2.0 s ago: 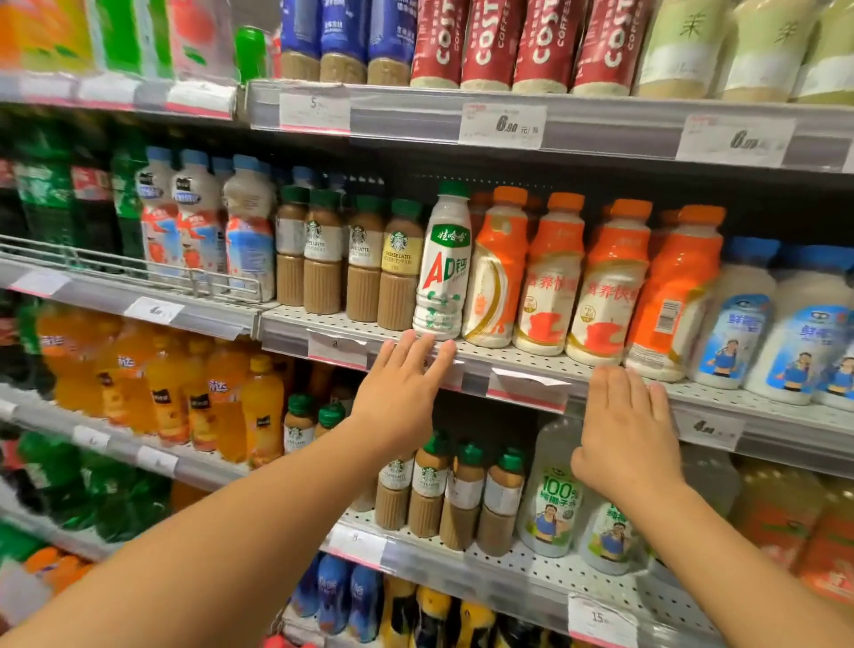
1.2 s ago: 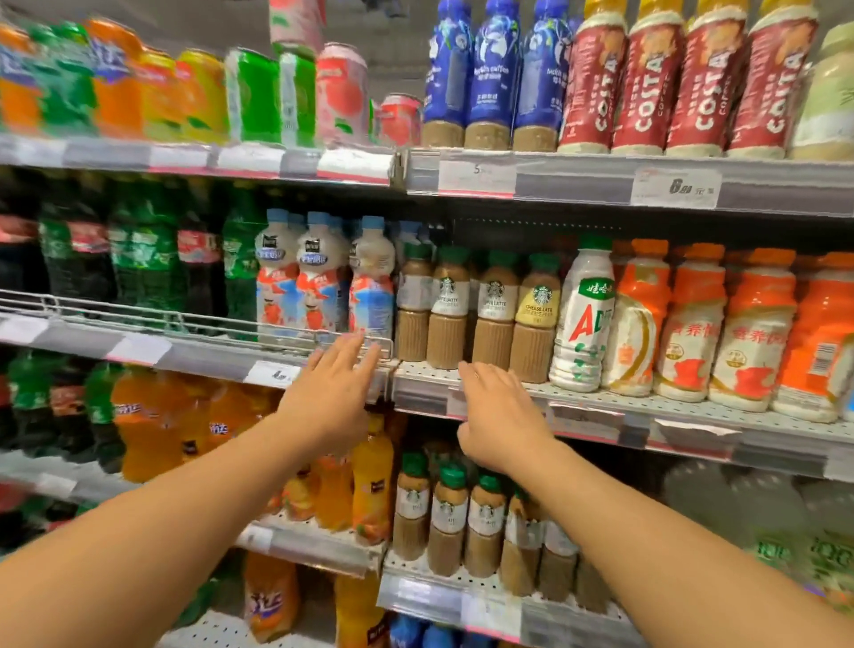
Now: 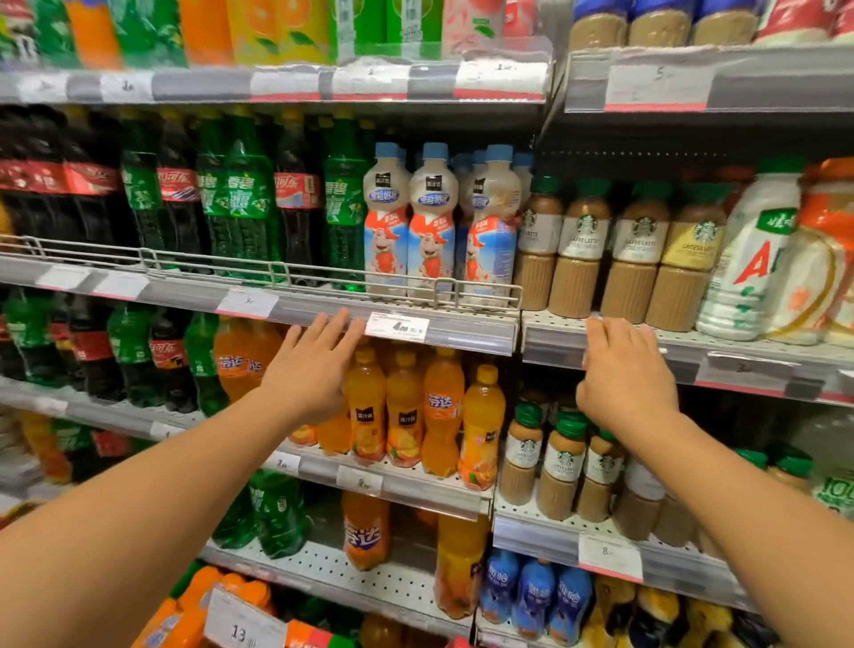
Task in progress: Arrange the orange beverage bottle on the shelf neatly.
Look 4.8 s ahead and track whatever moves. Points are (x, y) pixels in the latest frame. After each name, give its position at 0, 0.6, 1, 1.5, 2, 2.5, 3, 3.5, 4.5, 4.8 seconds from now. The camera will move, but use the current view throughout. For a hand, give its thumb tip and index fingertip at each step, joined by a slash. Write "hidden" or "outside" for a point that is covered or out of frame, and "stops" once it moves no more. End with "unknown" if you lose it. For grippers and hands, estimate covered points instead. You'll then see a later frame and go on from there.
orange juice bottle with black logo: (304, 430) (304, 430) (304, 430) (304, 430) (294, 398) (289, 404) (271, 408) (188, 446) (159, 451) (165, 452)
orange Fanta bottle: (443, 410) (443, 410) (443, 410) (443, 410) (443, 410) (439, 412) (407, 426) (259, 393) (311, 389) (288, 383)
left hand: (338, 379)/(361, 310) (211, 355)/(244, 304) (222, 373)/(244, 313) (301, 379)/(302, 330) (295, 364)/(284, 354) (284, 376)/(274, 366) (256, 393)/(248, 384) (169, 416)/(168, 406) (156, 410)/(157, 401) (165, 407)/(169, 396)
right hand: (589, 379)/(592, 326) (452, 393)/(437, 330) (456, 394)/(441, 325) (452, 398)/(439, 329) (439, 446)/(432, 405) (441, 375)/(450, 380) (385, 391)/(401, 391) (235, 349)/(252, 352) (300, 362)/(312, 348) (275, 355)/(284, 366)

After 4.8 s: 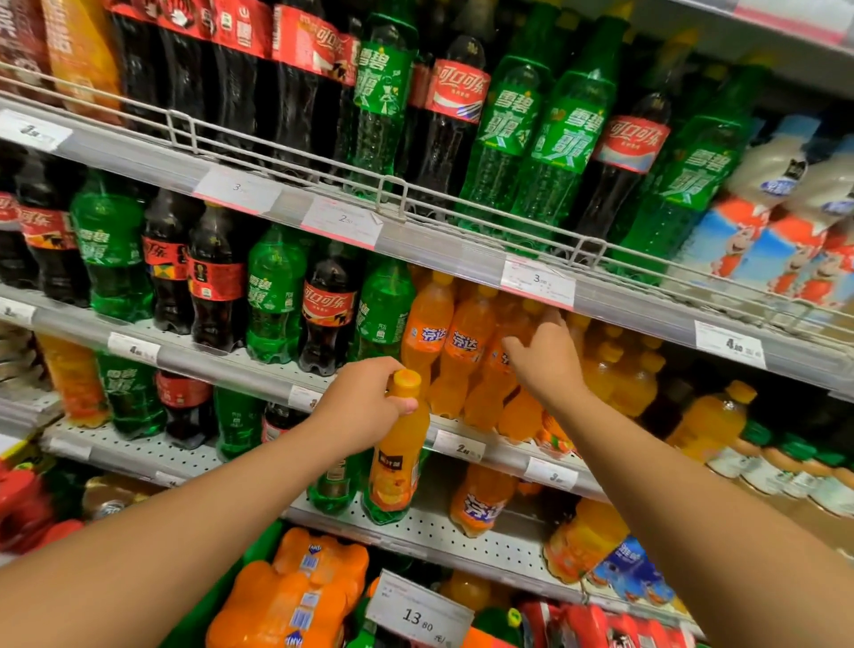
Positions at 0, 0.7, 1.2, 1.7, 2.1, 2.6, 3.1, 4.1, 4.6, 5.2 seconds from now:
orange juice bottle with black logo: (398, 446) (632, 525) (735, 453) (680, 425) (664, 425) (656, 437) stops
orange juice bottle with black logo: (707, 428) (707, 428) (707, 428) (707, 428) (707, 428) (723, 438) (713, 439) (713, 446) stops
orange juice bottle with black logo: (631, 385) (631, 385) (631, 385) (631, 385) (631, 385) (631, 385) (631, 385) (630, 415) (630, 412) (619, 421)
left hand: (418, 397)/(414, 383) (669, 470)/(643, 460) (600, 373)/(644, 300) (576, 363)/(637, 300) (572, 366)/(640, 301) (567, 367)/(630, 302) (567, 369)/(627, 301) (568, 369)/(640, 302) stops
right hand: (513, 340)/(525, 355) (624, 516)/(641, 491) (723, 449)/(744, 402) (673, 409)/(711, 374) (657, 415)/(693, 377) (729, 399)/(727, 377) (721, 386)/(734, 391) (620, 361)/(619, 340) (656, 369)/(639, 364) (672, 384)/(649, 353)

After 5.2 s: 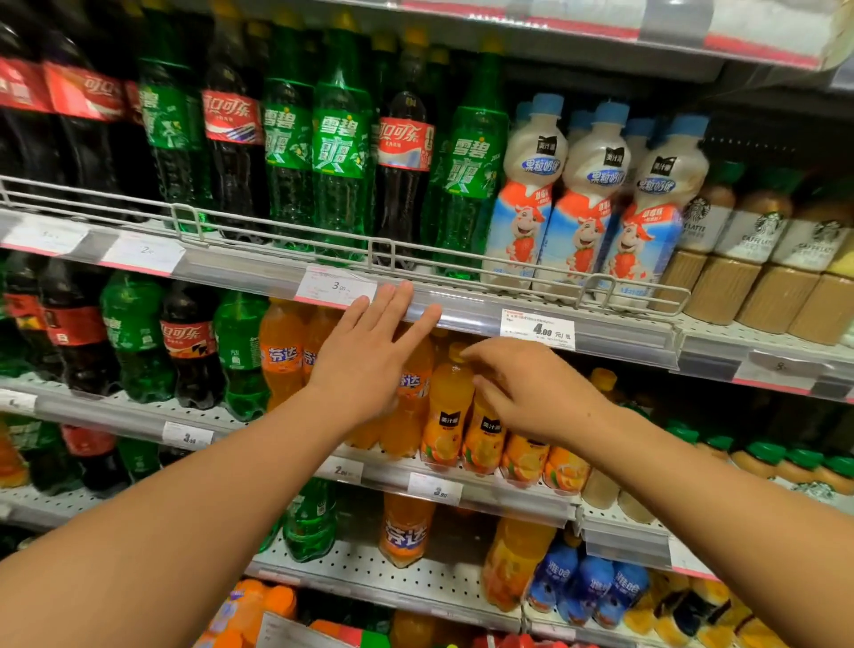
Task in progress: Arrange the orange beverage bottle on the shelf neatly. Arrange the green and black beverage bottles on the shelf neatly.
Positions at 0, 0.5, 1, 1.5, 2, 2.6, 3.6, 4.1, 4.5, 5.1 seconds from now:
green Sprite bottle: (172, 120) (172, 120) (172, 120) (172, 120) (173, 128) (192, 135) (63, 54) (77, 179) (102, 190) (50, 186)
Coca-Cola bottle with red label: (404, 150) (404, 150) (404, 150) (404, 150) (404, 150) (404, 150) (410, 164) (421, 170) (408, 167) (207, 51)
left hand: (393, 375)/(433, 296) (271, 340)/(291, 263) (252, 335)/(293, 261) (209, 151)/(224, 126) (164, 67)/(131, 22) (198, 95)/(154, 29) (78, 25)/outside (88, 126)/(39, 36) (116, 139)/(67, 48) (48, 119)/(3, 32)
right hand: (471, 377)/(455, 348) (432, 347)/(433, 314) (380, 272)/(389, 237) (363, 247)/(389, 252) (376, 253)/(386, 252) (391, 261)/(386, 261) (379, 78)/(431, 104) (387, 71)/(431, 103) (387, 69)/(420, 92) outside

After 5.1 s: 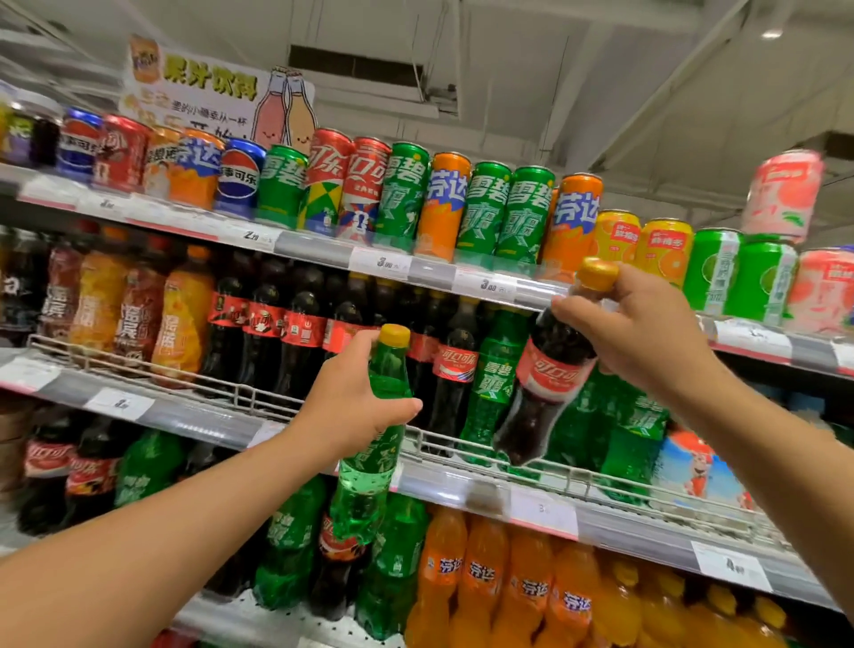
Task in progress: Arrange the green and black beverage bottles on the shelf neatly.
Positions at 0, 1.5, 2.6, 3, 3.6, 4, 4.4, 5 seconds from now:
green Sprite bottle: (372, 430) (254, 431) (283, 438) (388, 472) (635, 422) (665, 397) (621, 409) (587, 410)
Coca-Cola bottle with red label: (551, 370) (401, 356) (392, 354) stops
left hand: (421, 399)/(400, 340) (307, 393)/(291, 339) (337, 399)/(320, 350) (440, 432)/(427, 385) (560, 351)/(558, 290) (522, 361)/(550, 289) (514, 360)/(550, 290) (513, 365)/(550, 291)
right hand: (555, 297)/(574, 305) (397, 296)/(409, 322) (378, 347)/(399, 322) (376, 461)/(406, 403) (633, 411)/(675, 378) (651, 396)/(701, 369) (608, 394)/(653, 377) (575, 381)/(614, 342)

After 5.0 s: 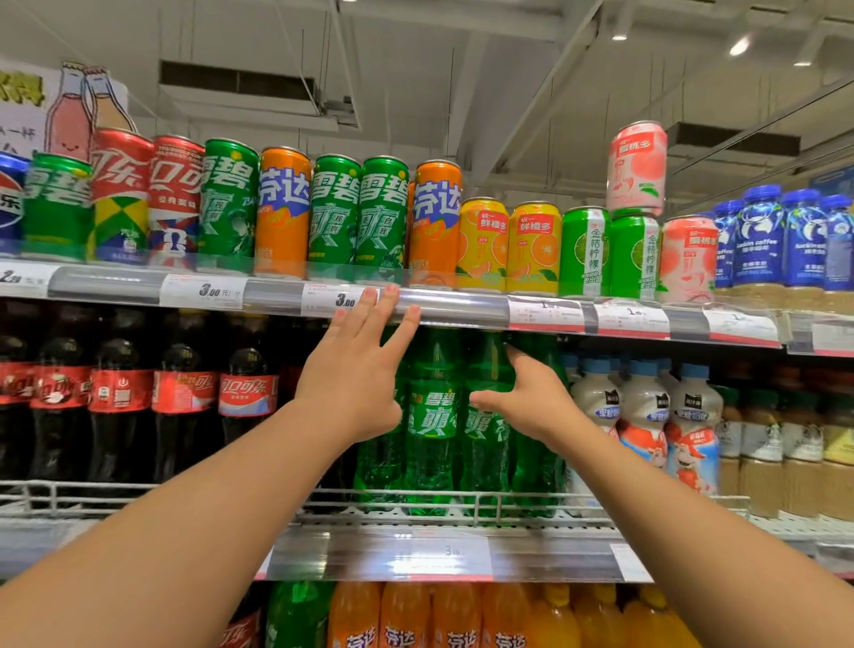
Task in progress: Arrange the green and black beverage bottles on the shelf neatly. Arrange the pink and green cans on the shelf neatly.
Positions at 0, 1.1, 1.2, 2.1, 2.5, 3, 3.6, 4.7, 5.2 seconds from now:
green Sprite bottle: (487, 421) (492, 417) (499, 437) stops
pink peach drink can: (636, 168) (636, 168) (636, 168) (636, 168) (636, 168) (636, 168) (637, 169) (804, 200) (745, 257)
left hand: (390, 388)/(416, 296) (392, 393)/(413, 300) (392, 392)/(412, 300) (444, 373)/(443, 282) (606, 371)/(611, 289) (578, 323)/(558, 306) (575, 337)/(558, 316) (602, 315)/(582, 316) (593, 320)/(584, 323)
right hand: (467, 393)/(505, 340) (495, 420)/(521, 361) (527, 465)/(518, 408) (610, 508)/(567, 454) (739, 359)/(721, 307) (722, 332)/(716, 333) (621, 148)/(648, 118) (785, 198)/(794, 145) (736, 247)/(737, 212)

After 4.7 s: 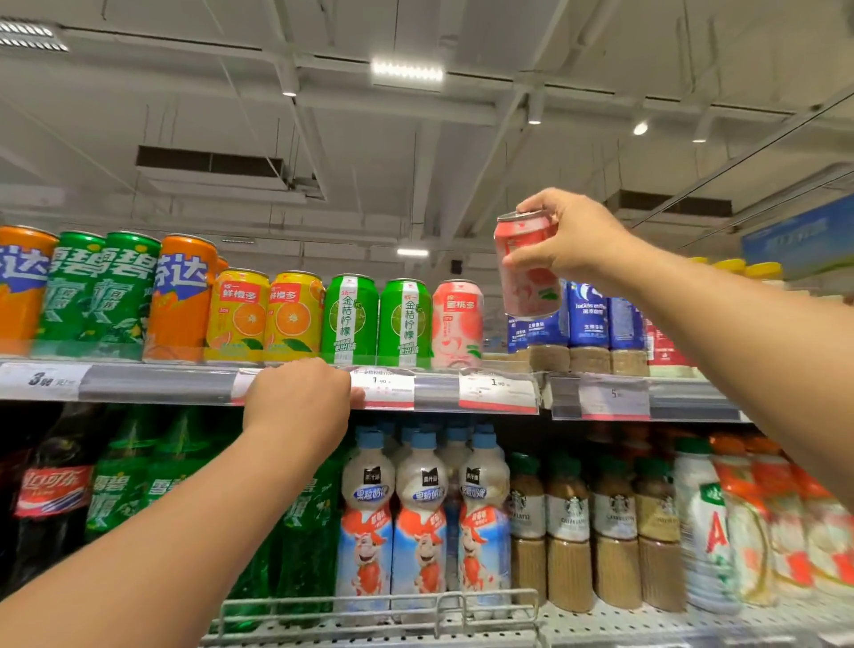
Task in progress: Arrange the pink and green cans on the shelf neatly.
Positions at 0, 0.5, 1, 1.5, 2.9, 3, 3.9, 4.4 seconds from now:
pink peach drink can: (528, 265) (511, 319) (508, 328) stops
left hand: (338, 386)/(328, 387) (328, 392)/(336, 395) (331, 392)/(338, 393) (325, 391)/(334, 394) (56, 440)/(128, 360) (72, 448)/(128, 361) (42, 447)/(113, 360) outside
right hand: (503, 263)/(514, 214) (495, 310)/(501, 276) (484, 325)/(497, 294) (485, 349)/(498, 280) (379, 461)/(385, 369) (376, 464)/(384, 369) (225, 461)/(230, 372) (48, 397)/(77, 329)

